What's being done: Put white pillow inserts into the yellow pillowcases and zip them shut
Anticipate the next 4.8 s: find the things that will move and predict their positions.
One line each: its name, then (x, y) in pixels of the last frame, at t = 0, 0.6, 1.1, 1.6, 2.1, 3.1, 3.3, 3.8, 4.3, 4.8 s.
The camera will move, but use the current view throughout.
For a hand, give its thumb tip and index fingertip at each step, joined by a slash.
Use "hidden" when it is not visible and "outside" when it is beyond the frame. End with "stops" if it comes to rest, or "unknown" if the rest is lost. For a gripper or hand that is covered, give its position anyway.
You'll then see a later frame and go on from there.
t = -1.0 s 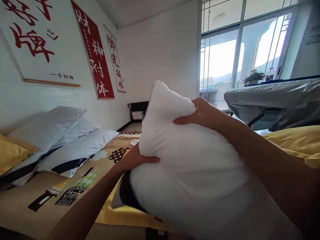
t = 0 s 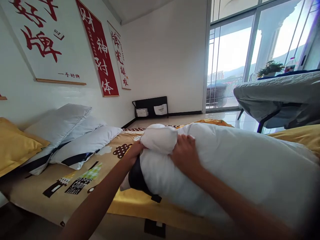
white pillow insert: (220, 170) (222, 171) (227, 173) (215, 159) (201, 156) (182, 151) (181, 152) (179, 152) (181, 153) (183, 151)
yellow pillowcase with carrot print: (142, 202) (142, 202) (142, 202) (142, 202) (154, 178) (138, 172) (138, 173) (135, 172) (134, 169) (133, 167)
left hand: (152, 141)/(152, 138) (155, 154)/(152, 161) (156, 149)/(156, 153) (153, 138)/(158, 147) (170, 190)/(171, 182) (149, 158)/(151, 158) (149, 157)/(150, 157) (148, 154)/(148, 155) stops
right hand: (172, 148)/(170, 145) (173, 142)/(170, 141) (154, 175)/(160, 152) (172, 135)/(170, 128) unknown

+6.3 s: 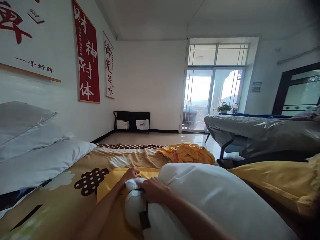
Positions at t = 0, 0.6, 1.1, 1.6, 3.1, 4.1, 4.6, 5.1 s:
white pillow insert: (205, 203) (207, 208) (200, 208) (206, 209) (204, 203) (200, 199) (203, 199) (205, 201)
yellow pillowcase with carrot print: (115, 203) (121, 180) (118, 183) (119, 189) (120, 220) (118, 221) (124, 210) (125, 201)
left hand: (142, 173)/(139, 176) (125, 182)/(129, 177) (124, 194)/(132, 187) (134, 222)/(136, 220) (147, 216)/(145, 223) (134, 171)/(137, 169) (155, 172)/(157, 169) (152, 170)/(152, 174)
right hand: (144, 195)/(137, 187) (141, 193)/(141, 176) (142, 201)/(142, 196) (141, 198)/(141, 197) (172, 236)/(163, 232) (151, 190)/(154, 190) (154, 181)/(152, 184) unknown

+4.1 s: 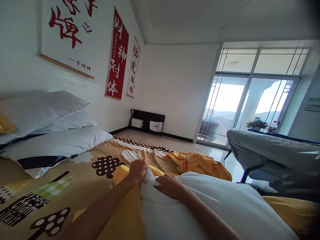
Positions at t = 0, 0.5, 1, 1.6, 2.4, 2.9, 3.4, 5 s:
white pillow insert: (205, 210) (209, 212) (210, 215) (211, 218) (210, 223) hidden hidden (198, 220)
yellow pillowcase with carrot print: (122, 203) (129, 196) (131, 188) (130, 203) (124, 212) (127, 189) (122, 202) (117, 205)
left hand: (142, 165)/(145, 164) (161, 171)/(164, 169) (159, 169)/(158, 173) (145, 195)/(142, 196) (145, 184)/(139, 191) (143, 208)/(133, 219) (149, 168)/(150, 167) outside
right hand: (156, 187)/(158, 187) (159, 180)/(157, 182) unknown

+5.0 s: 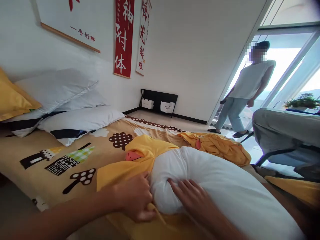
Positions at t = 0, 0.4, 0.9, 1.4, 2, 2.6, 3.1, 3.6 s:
white pillow insert: (213, 190) (210, 190) (206, 192) (201, 195) (207, 196) (214, 192) (215, 186) (232, 191)
yellow pillowcase with carrot print: (133, 170) (130, 177) (134, 173) (130, 185) (119, 195) (128, 169) (131, 169) (135, 163)
left hand: (155, 216)/(143, 205) (181, 230)/(173, 216) (190, 211)/(181, 205) (161, 199)/(150, 193) (160, 145)/(161, 142) (185, 153)/(184, 152) (194, 147)/(189, 150) (224, 161)/(220, 161)
right hand: (182, 190)/(170, 181) (168, 189)/(165, 193) unknown

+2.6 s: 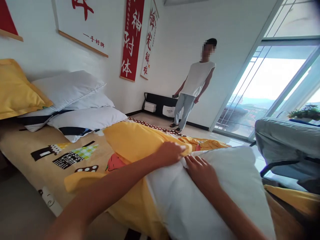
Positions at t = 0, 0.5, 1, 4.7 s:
white pillow insert: (210, 193) (211, 188) (226, 192) (209, 185)
yellow pillowcase with carrot print: (130, 167) (133, 167) (137, 161) (147, 143)
left hand: (184, 155)/(183, 154) (192, 150)/(188, 152) (219, 163)/(216, 163) (125, 132)/(122, 141)
right hand: (189, 164)/(184, 160) (186, 165)/(185, 163) (187, 158)/(184, 162) (219, 127)/(218, 130)

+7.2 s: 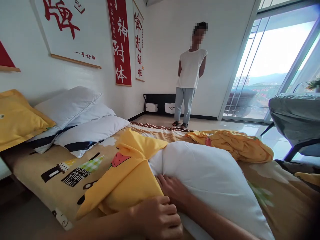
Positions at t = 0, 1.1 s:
white pillow insert: (205, 183) (206, 190)
left hand: (178, 230)/(175, 227) (134, 215)/(137, 213)
right hand: (161, 188)/(157, 183) (163, 175)/(158, 179)

